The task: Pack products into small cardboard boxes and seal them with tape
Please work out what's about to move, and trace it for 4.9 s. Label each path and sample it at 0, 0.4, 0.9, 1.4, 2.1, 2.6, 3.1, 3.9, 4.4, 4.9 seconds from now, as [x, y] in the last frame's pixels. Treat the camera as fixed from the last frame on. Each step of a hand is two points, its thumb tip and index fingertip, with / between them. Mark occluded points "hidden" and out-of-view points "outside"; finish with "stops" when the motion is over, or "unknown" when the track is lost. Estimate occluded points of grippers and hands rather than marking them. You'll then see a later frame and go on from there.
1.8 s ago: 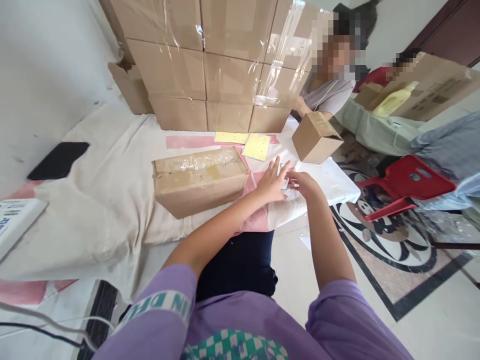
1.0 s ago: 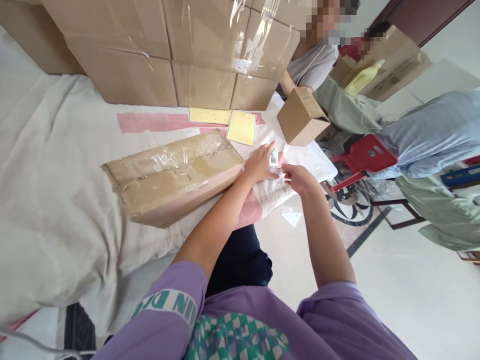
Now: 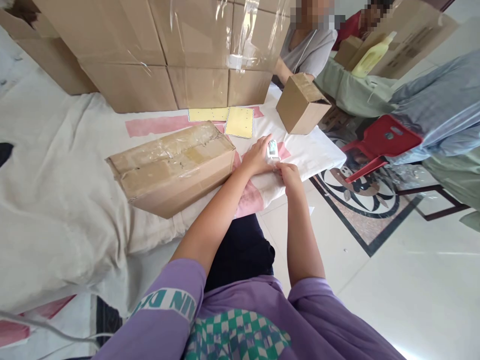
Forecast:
right hand: [276, 165]/[280, 171] [283, 170]/[285, 174] [273, 158]/[282, 139] [273, 158]/[279, 140] [273, 159]/[277, 141] [272, 160]/[279, 142] [275, 162]/[273, 152] [274, 164]/[271, 158] stops

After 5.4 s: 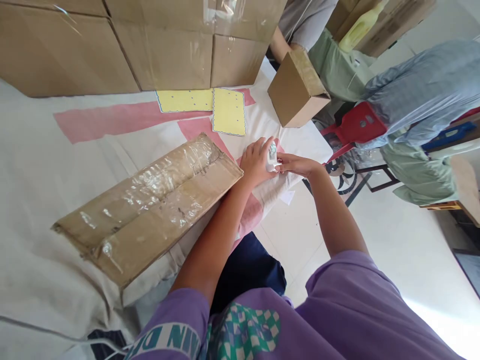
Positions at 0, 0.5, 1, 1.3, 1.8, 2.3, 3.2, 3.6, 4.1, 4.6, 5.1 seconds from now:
piece of clear tape: hidden hidden hidden hidden hidden hidden hidden hidden hidden [281, 201] [260, 230]
left hand: [274, 171]/[274, 139] [273, 173]/[272, 139] [275, 173]/[272, 138] [275, 173]/[273, 138] [273, 175]/[271, 138] [271, 173]/[270, 137] [273, 171]/[272, 139] [273, 172]/[272, 139] [271, 172]/[272, 139] [277, 198]/[278, 185] [259, 227]/[258, 234]
right hand: [274, 172]/[269, 167] [283, 161]/[278, 162] [286, 165]/[278, 176] [283, 165]/[278, 178] [278, 168]/[277, 178] [275, 173]/[276, 178] [276, 174]/[279, 180] [274, 175]/[278, 179] [273, 180]/[278, 185] [288, 193]/[290, 202] [267, 237]/[268, 241]

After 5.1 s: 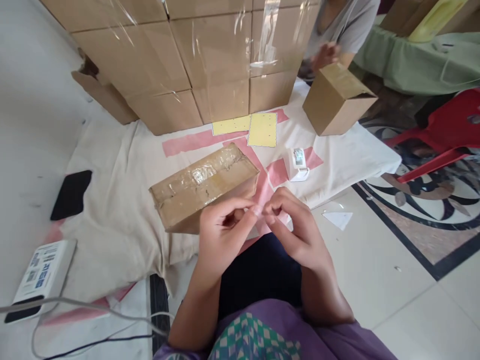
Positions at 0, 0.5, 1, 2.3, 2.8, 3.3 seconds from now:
long taped cardboard box: [203, 187] [206, 185] [211, 180] [204, 192] [365, 125] [303, 83]
piece of clear tape: [260, 210] [177, 204] [172, 196] hidden hidden hidden
left hand: [258, 205]/[259, 214] [163, 196]/[167, 200] [168, 196]/[165, 202] [176, 182]/[166, 180] [170, 175]/[160, 172] [188, 182]/[188, 182]
right hand: [266, 217]/[268, 222] [237, 162]/[223, 145] [246, 165]/[229, 153] [251, 213]/[251, 154] [363, 147]/[436, 123] [299, 105]/[333, 71]

